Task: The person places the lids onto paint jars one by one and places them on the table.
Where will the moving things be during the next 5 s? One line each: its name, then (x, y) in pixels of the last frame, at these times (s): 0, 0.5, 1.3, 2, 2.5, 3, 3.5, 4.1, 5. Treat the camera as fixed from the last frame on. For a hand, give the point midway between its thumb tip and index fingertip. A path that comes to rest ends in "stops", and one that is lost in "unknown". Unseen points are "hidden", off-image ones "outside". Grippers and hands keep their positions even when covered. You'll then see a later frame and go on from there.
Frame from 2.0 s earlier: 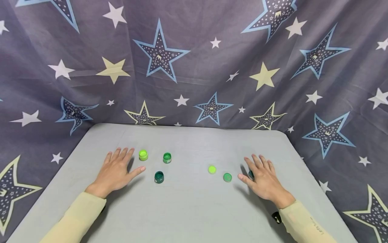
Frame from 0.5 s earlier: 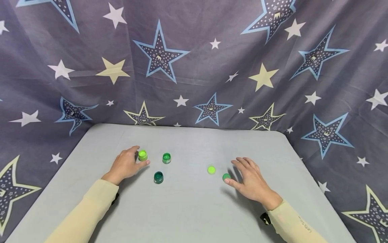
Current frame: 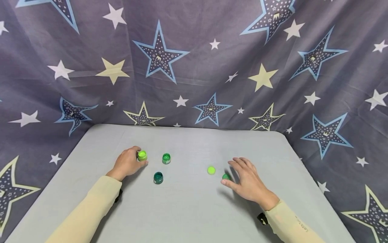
lime green paint jar: (142, 156) (142, 155) (143, 156) (154, 161) (162, 169) (169, 176) (173, 181) (177, 185) (183, 189)
left hand: (140, 155) (140, 156) (141, 156) (153, 162) (160, 170) (167, 178) (170, 184) (174, 186) (181, 190)
right hand: (220, 170) (217, 170) (211, 170) (207, 170) (205, 169) (204, 169) (204, 171) (206, 172) (203, 177)

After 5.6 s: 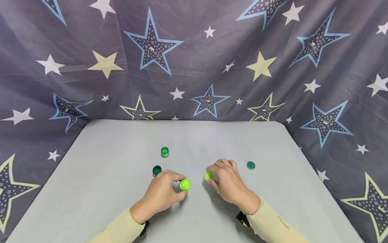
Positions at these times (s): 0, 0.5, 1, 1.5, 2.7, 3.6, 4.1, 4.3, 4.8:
lime green lid: (209, 176) (207, 181) (204, 183) (198, 186) (194, 189) stops
left hand: (182, 186) (185, 189) (186, 190) (187, 190) stops
right hand: (202, 176) (200, 181) (196, 184) (192, 188) (187, 191) stops

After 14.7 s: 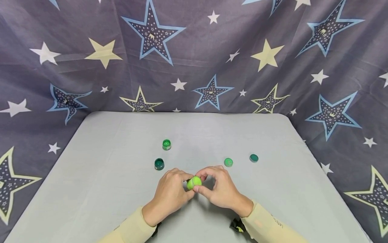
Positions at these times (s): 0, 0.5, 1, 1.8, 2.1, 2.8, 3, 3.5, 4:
lime green paint jar: (191, 184) (191, 184) (191, 183) (177, 176) (167, 175) (143, 179) (143, 180) stops
lime green lid: (197, 182) (197, 181) (197, 180) (180, 173) (169, 173) (145, 175) (143, 177) (141, 179) (141, 179)
left hand: (192, 185) (191, 185) (191, 183) (175, 175) (165, 174) (142, 179) (140, 181) (145, 173) (154, 161)
right hand: (190, 183) (190, 184) (190, 182) (195, 174) (198, 174) (204, 173) (205, 174) stops

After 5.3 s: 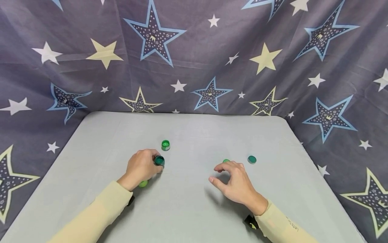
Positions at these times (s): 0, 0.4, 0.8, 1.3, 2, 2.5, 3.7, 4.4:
dark green paint jar: (159, 161) (165, 162) (170, 165) (174, 169) (175, 172) (176, 174) (176, 175) (178, 176)
left hand: (157, 163) (163, 163) (168, 168) (171, 171) (172, 175) (173, 176) (174, 177) (176, 178)
right hand: (207, 175) (209, 172) (213, 170) (218, 167) (226, 160) (233, 155) (246, 157) (243, 157)

